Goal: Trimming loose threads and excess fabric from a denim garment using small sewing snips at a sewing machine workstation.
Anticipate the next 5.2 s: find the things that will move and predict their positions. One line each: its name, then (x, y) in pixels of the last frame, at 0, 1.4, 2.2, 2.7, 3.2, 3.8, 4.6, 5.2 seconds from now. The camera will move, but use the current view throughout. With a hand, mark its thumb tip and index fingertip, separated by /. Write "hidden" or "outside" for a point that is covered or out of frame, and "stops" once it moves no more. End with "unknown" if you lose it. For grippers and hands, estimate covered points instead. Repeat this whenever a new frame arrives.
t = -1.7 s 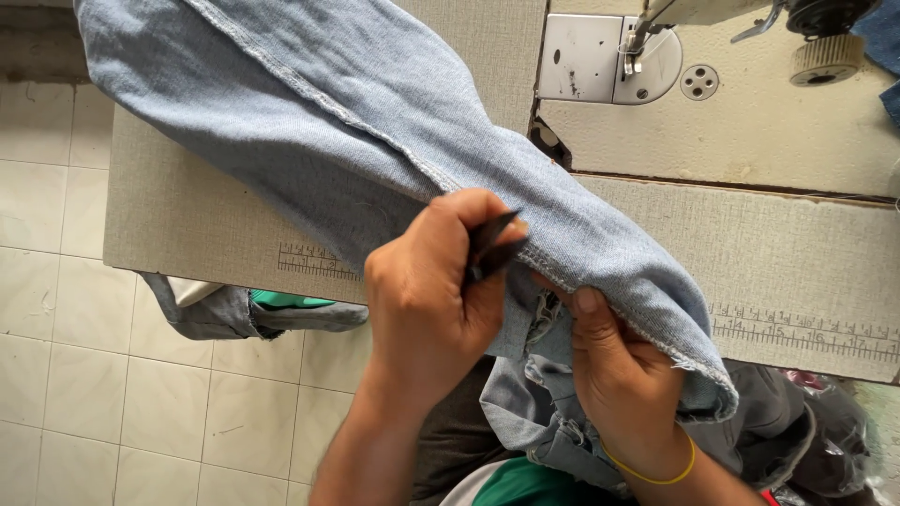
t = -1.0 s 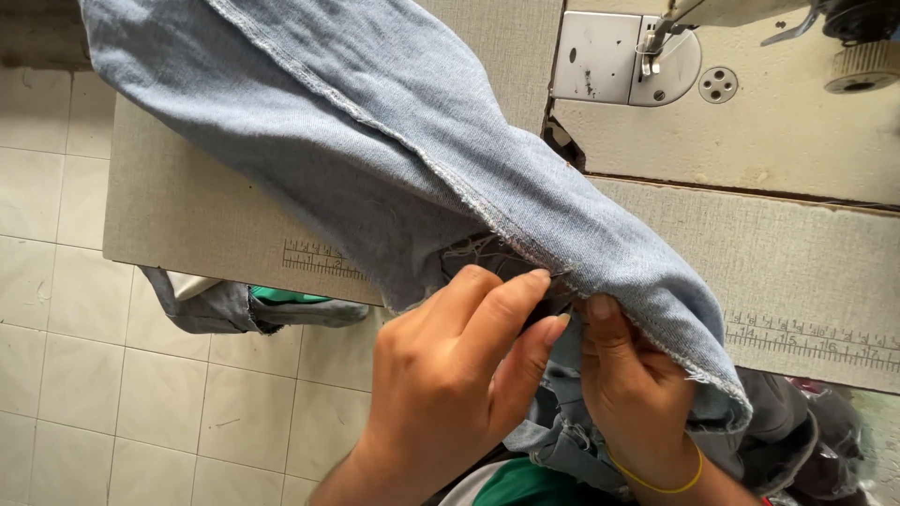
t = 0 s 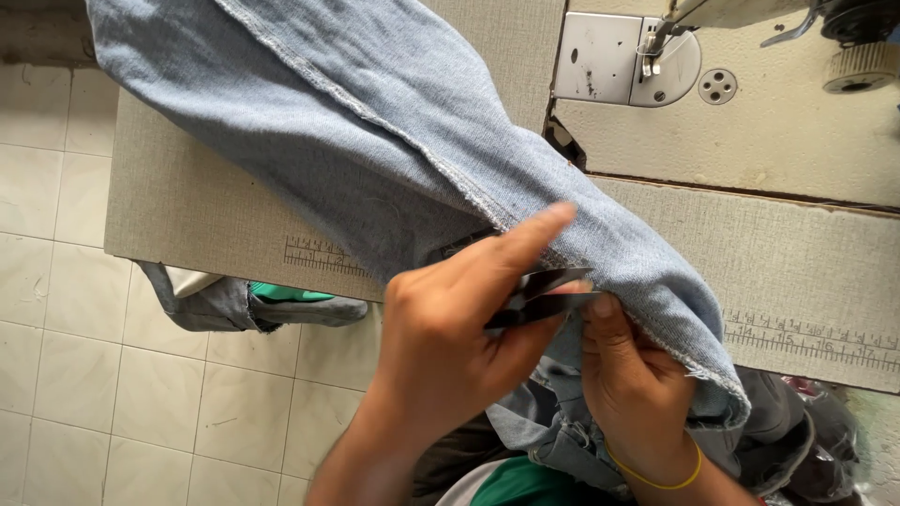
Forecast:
light blue denim jeans: (499, 204) (457, 210) (453, 219) (455, 206) (460, 197) (469, 194) (431, 223) (440, 230)
black thread snips: (534, 297) (363, 309) (16, 136) (483, 269) (465, 276) (442, 285) (389, 327) (513, 345)
left hand: (575, 288)/(563, 211) (401, 267)/(420, 257) (16, 77)/(67, 133) (506, 269)/(529, 238) (517, 251)/(484, 300) (479, 249)/(448, 214) (386, 329)/(389, 291) (516, 360)/(509, 309)
right hand: (597, 305)/(603, 265) (738, 363)/(721, 226) (585, 287)/(582, 272) (542, 194)/(551, 221) (558, 155)/(584, 198) (577, 243)/(582, 187) (581, 263)/(557, 277) (577, 308)/(557, 313)

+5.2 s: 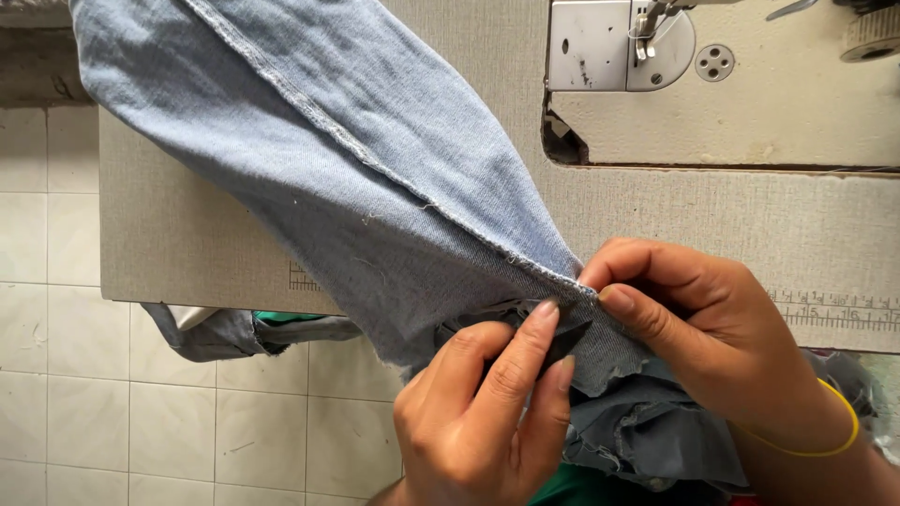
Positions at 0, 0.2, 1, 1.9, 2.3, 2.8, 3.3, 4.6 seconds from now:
light blue denim jeans: (457, 232) (456, 235) (467, 232) (485, 211) (474, 214) (470, 217) stops
black thread snips: (553, 344) (551, 337) (500, 347) (569, 341) (561, 318) (548, 317) (543, 317) (542, 281)
left hand: (558, 360)/(544, 308) (554, 349)/(542, 303) (533, 336)/(539, 313) (575, 338)/(564, 294) (575, 310)/(561, 271) (568, 312)/(552, 274) (562, 311)/(547, 277) (554, 289)/(533, 260)
right hand: (608, 298)/(587, 304) (607, 296)/(584, 302) (584, 315)/(578, 309) (618, 287)/(590, 271) (615, 286)/(588, 265) (611, 286)/(584, 266) (609, 285)/(583, 265) (608, 297)/(580, 274)

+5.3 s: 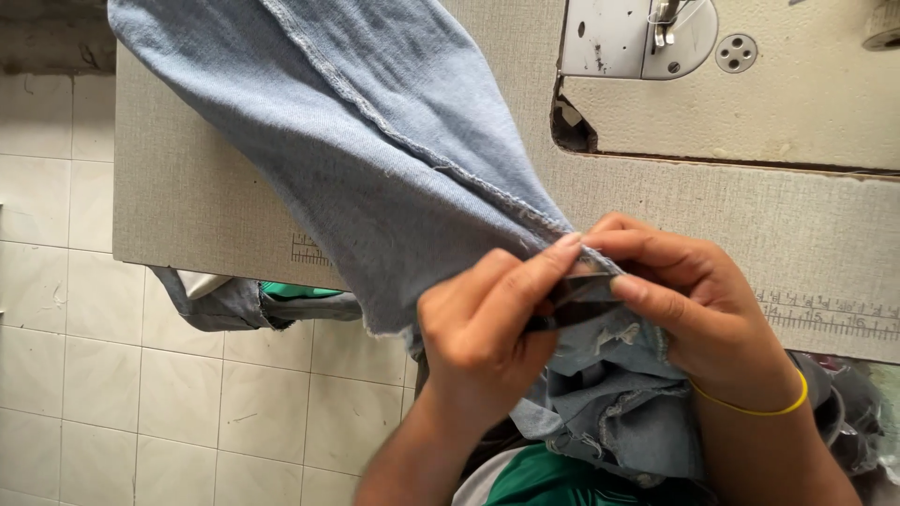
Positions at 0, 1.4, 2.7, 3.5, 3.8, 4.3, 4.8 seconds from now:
light blue denim jeans: (464, 200) (422, 223) (440, 216) stops
black thread snips: (570, 299) (460, 348) (462, 335) (522, 343) (526, 338) (530, 337) (515, 341)
left hand: (551, 275)/(572, 239) (512, 317)/(488, 343) (508, 317)/(465, 291) (522, 350)/(515, 305) (525, 346)/(518, 299) (527, 343)/(520, 301) (522, 350)/(511, 308)
right hand: (621, 288)/(577, 258) (529, 275)/(551, 316) (538, 318)/(555, 299) (598, 309)/(559, 290) (596, 312)/(561, 291) (595, 314)/(563, 292) (600, 313)/(572, 300)

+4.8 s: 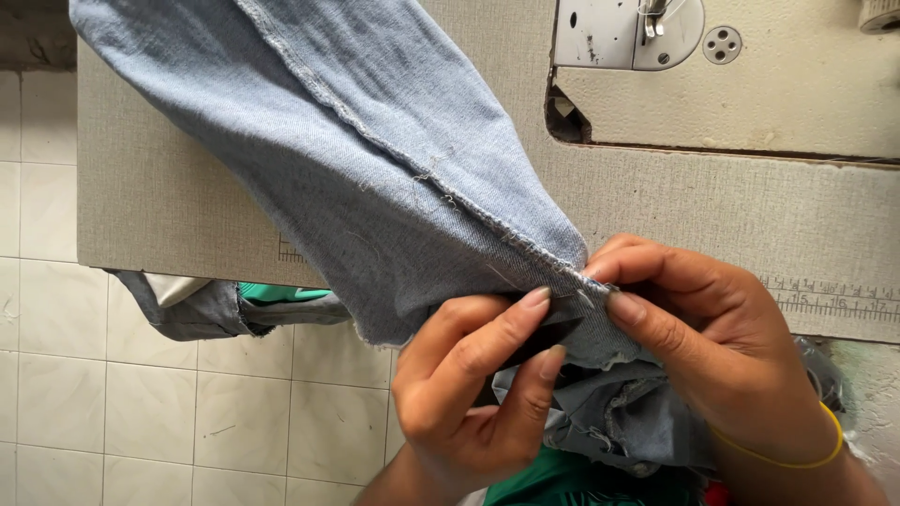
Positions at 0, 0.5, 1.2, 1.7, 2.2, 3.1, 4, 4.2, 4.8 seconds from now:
black thread snips: (541, 337) (562, 323) (543, 360) (567, 328) (582, 321) (572, 323) (530, 326) (538, 308) (511, 319)
left hand: (548, 346)/(536, 302) (561, 334)/(551, 295) (573, 373)/(560, 319) (573, 339)/(561, 293) (582, 337)/(572, 291) (576, 326)/(572, 291) (568, 313)/(551, 274) (563, 304)/(546, 265) (554, 305)/(542, 259)
right hand: (619, 305)/(589, 293) (615, 309)/(585, 293) (635, 289)/(609, 268) (626, 300)/(599, 279) (620, 307)/(598, 285) (622, 299)/(601, 278) (630, 285)/(600, 265) (631, 279)/(585, 261) (621, 284)/(578, 269)

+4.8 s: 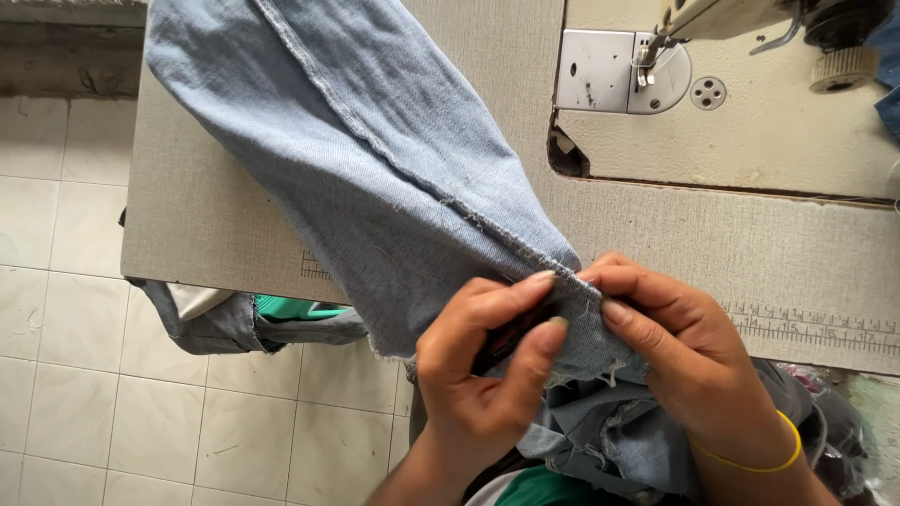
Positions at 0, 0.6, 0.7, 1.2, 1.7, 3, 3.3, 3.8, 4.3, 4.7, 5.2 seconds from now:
light blue denim jeans: (464, 225) (454, 226) (458, 222) (463, 227) (478, 234) (466, 232) (475, 234) (493, 235) (466, 216) (451, 225) (484, 231)
black thread snips: (506, 337) (529, 310) (551, 345) (427, 330) (485, 324) (495, 336) (488, 347) (528, 376) (516, 372) (506, 368) (494, 364)
left hand: (545, 325)/(535, 284) (529, 285)/(528, 280) (536, 335)/(573, 308) (467, 285)/(478, 306) (541, 291)/(503, 307) (521, 314)/(506, 292) (528, 309)/(500, 320) (526, 362)/(548, 289) (492, 274)/(478, 303) (481, 302)/(482, 337) (481, 296)/(463, 326)
right hand: (610, 310)/(572, 295) (608, 301)/(566, 287) (603, 294)/(569, 283) (628, 262)/(577, 264) (579, 232)/(555, 250) (533, 277)/(540, 267) (567, 234)/(558, 234) (575, 235)/(550, 231) (546, 232)/(548, 230) (515, 256)/(543, 253) (604, 267)/(660, 265)

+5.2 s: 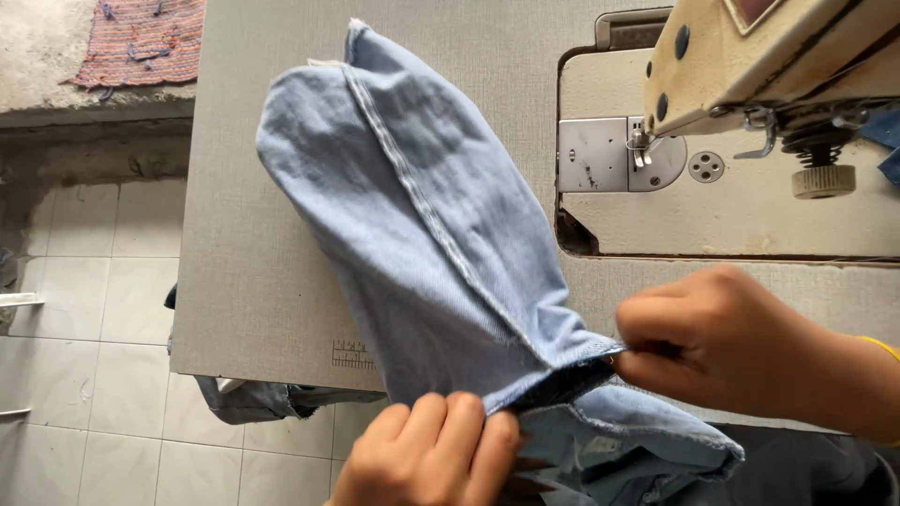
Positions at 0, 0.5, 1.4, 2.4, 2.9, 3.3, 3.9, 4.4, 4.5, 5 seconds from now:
light blue denim jeans: (499, 330) (486, 347) (487, 326) (510, 308) (542, 326) (546, 328) (531, 318) (504, 292) (486, 287) (522, 309)
black thread snips: (517, 475) (525, 472) (540, 466) (701, 433) (730, 409) (692, 395) (677, 385) (656, 327) (660, 324) (669, 385)
left hand: (499, 408)/(486, 432) (532, 405)/(518, 452) (528, 417)/(523, 420) (656, 405)/(663, 404) (737, 442)/(723, 385) (699, 414)/(676, 376) (732, 417)/(670, 307) (633, 342)/(646, 324) (691, 338)/(668, 299) (674, 398)/(662, 362)
right hand: (620, 353)/(675, 352) (587, 426)/(586, 421) (642, 406)/(586, 389) (684, 453)/(668, 421) (702, 399)/(681, 384) (693, 400)/(678, 392) (686, 404)/(672, 398) (671, 383)/(674, 372) (671, 386)/(681, 374) (681, 390)/(679, 382)

